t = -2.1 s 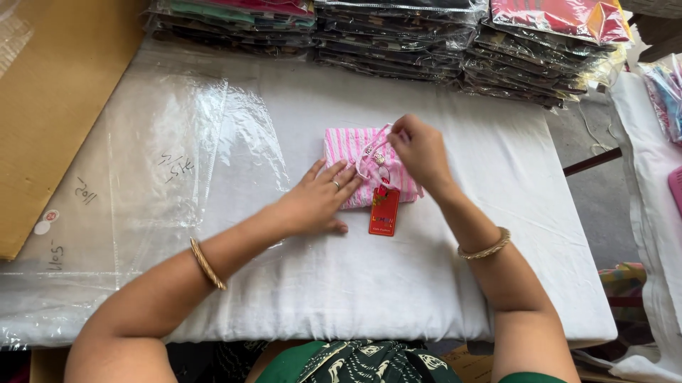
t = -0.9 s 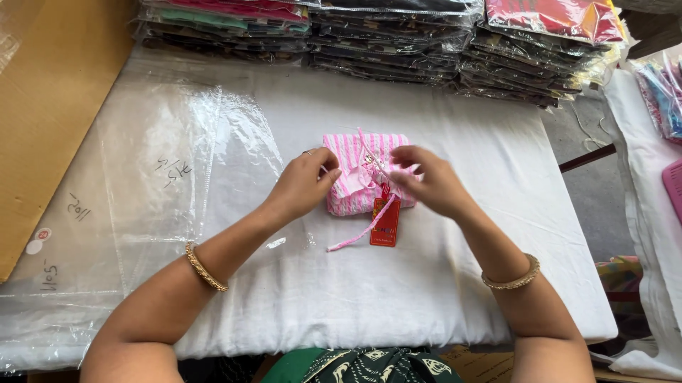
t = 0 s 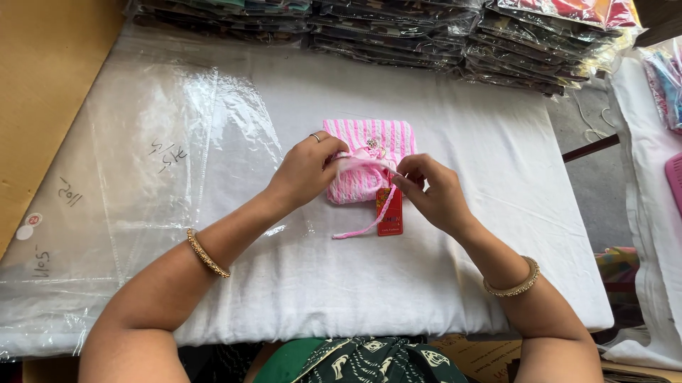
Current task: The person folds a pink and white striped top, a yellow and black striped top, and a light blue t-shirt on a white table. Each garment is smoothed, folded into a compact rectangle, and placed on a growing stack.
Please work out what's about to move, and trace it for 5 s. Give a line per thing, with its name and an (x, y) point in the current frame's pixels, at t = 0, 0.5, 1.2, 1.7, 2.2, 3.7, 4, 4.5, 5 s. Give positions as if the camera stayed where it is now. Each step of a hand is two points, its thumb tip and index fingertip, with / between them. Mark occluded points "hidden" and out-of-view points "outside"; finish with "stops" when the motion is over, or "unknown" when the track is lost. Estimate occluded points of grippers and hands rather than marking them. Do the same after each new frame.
left hand: (345, 161)/(343, 154) (354, 150)/(347, 150) (352, 155)/(346, 150) (352, 154)/(346, 150) (357, 163)/(351, 160) (367, 216)/(371, 181) (367, 213)/(368, 185) (366, 204)/(362, 185) (368, 202)/(379, 167)
right hand: (395, 186)/(396, 173) (372, 192)/(368, 185) (364, 222)/(345, 214) (359, 200)/(355, 187) (382, 174)/(372, 166) (394, 165)/(392, 133) (416, 155)/(426, 127) (374, 168)/(367, 150) (396, 155)/(387, 129)

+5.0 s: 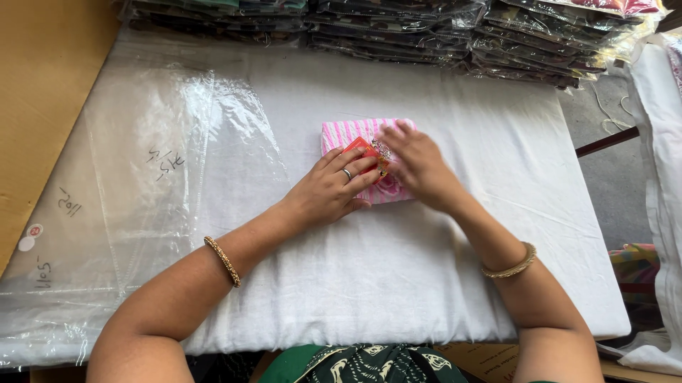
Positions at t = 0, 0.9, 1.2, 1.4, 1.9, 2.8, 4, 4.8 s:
pink and white striped top: (371, 161) (380, 167) (382, 167) (387, 174) (379, 160) (534, 106) (586, 141) (586, 141)
left hand: (369, 205)/(379, 170) (352, 169)/(348, 135) (327, 147)/(313, 134) (342, 167)/(316, 143) (373, 167)/(362, 152) (364, 228)/(370, 208) (122, 97)/(140, 74) outside
right hand: (396, 157)/(387, 131) (415, 140)/(421, 125) (400, 154)/(419, 125) (400, 160)/(408, 122) (367, 190)/(376, 146) (523, 120)/(553, 98) (441, 135)/(442, 97) (293, 203)/(283, 170)

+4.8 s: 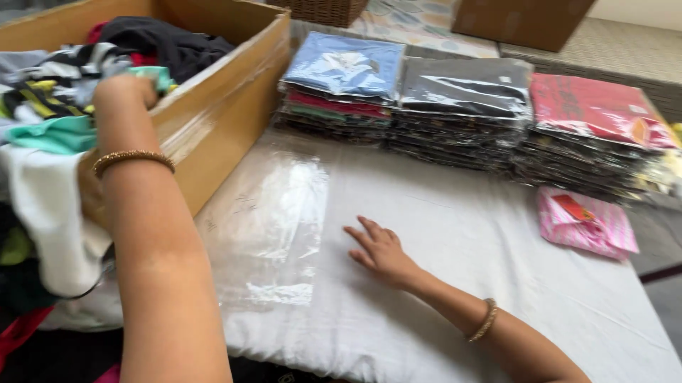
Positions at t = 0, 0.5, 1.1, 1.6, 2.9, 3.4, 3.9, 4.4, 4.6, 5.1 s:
yellow and black striped top: (51, 104) (163, 56) (476, 221) (445, 225) (356, 260) (432, 231) (516, 158) (408, 211) stops
light turquoise t-shirt: (151, 79) (246, 146) (367, 232) (465, 235) (271, 152) (266, 170) stops
left hand: (164, 92)/(143, 58) (273, 35)/(282, 25) (465, 253)/(480, 193) (401, 149)/(395, 158) (399, 172)/(371, 162) (396, 197)/(402, 168) (402, 98)/(419, 88) (325, 174)/(325, 159) (363, 208)/(360, 181) (315, 301)/(329, 260)
right hand: (349, 254)/(345, 229) (417, 221)/(415, 201) (549, 174)/(535, 164) outside/(677, 181) (373, 252)/(377, 182) (595, 203)/(590, 185) (627, 228)/(618, 222) (527, 186)/(518, 180) (522, 231)/(523, 217) (511, 296)/(502, 274)

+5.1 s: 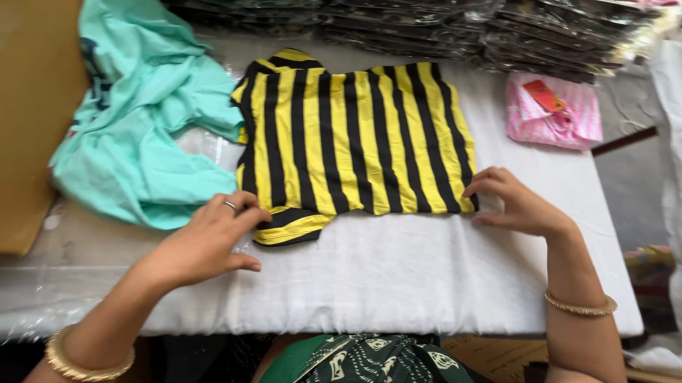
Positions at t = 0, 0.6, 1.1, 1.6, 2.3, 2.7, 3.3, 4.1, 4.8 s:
yellow and black striped top: (354, 141) (369, 35) (376, 112) (376, 143) (376, 135) (371, 132) (382, 136) (384, 139) (372, 132)
left hand: (260, 260)/(270, 209) outside (241, 150)/(249, 136) (268, 151)/(267, 148) (264, 160)/(273, 126) (250, 160)/(269, 147) (299, 173)/(303, 148) (284, 157)/(289, 125) (304, 71)/(295, 59)
right hand: (474, 215)/(466, 193) (554, 9)/(554, 4) (534, 174)/(527, 164) (487, 183)/(479, 176) (482, 191)/(482, 189) (490, 189)/(491, 190) (435, 214)/(423, 175) (418, 201)/(408, 162) (453, 87)/(455, 76)

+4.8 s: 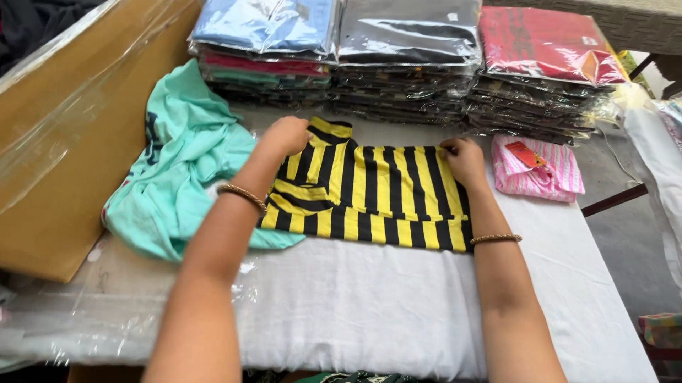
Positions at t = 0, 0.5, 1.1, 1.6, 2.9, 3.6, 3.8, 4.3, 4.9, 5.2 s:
yellow and black striped top: (371, 191) (378, 195) (373, 187) (368, 208) (371, 207) (377, 206) (377, 206) (367, 207) (374, 212) (379, 212)
left hand: (311, 141)/(304, 131) (306, 126)/(298, 115) (304, 134)/(312, 129) (272, 154)/(280, 156) (301, 174)/(310, 173) (328, 194)/(327, 165) (309, 178)/(304, 155) (310, 161)/(306, 150) (291, 217)/(271, 204) (311, 246)/(311, 235)
right hand: (442, 153)/(443, 143) (452, 150)/(454, 147) (465, 163)/(469, 154) (451, 185)/(449, 177) (432, 198)/(431, 177) (481, 169)/(478, 157) (442, 195)/(440, 173) (360, 174)/(357, 140) (330, 173)/(328, 167) (336, 170)/(337, 164)

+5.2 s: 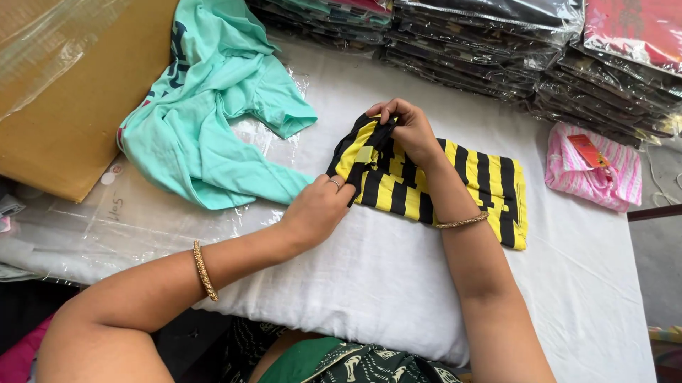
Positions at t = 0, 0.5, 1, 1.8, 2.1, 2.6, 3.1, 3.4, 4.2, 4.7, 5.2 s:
yellow and black striped top: (421, 183) (422, 180) (420, 183) (422, 178) (422, 185) (416, 178) (416, 178) (416, 178) (369, 159) (351, 158) (365, 162)
left hand: (344, 206)/(346, 194) (328, 186)/(329, 179) (380, 125)/(387, 81) (307, 81)/(307, 73) (357, 156)/(357, 127) (348, 120)/(354, 108) (364, 147)/(353, 114) (361, 143)/(348, 111) (306, 65)/(324, 88) (303, 66)/(312, 86) (363, 176)/(367, 138)
right hand: (381, 129)/(385, 122) (391, 129)/(384, 129) (388, 128)/(385, 134) (397, 103)/(392, 93) (409, 99)/(399, 93) (408, 134)/(408, 118) (467, 174)/(484, 152) (511, 184)/(534, 180) (404, 128)/(418, 115) (331, 108)/(333, 105) (386, 165)/(385, 139)

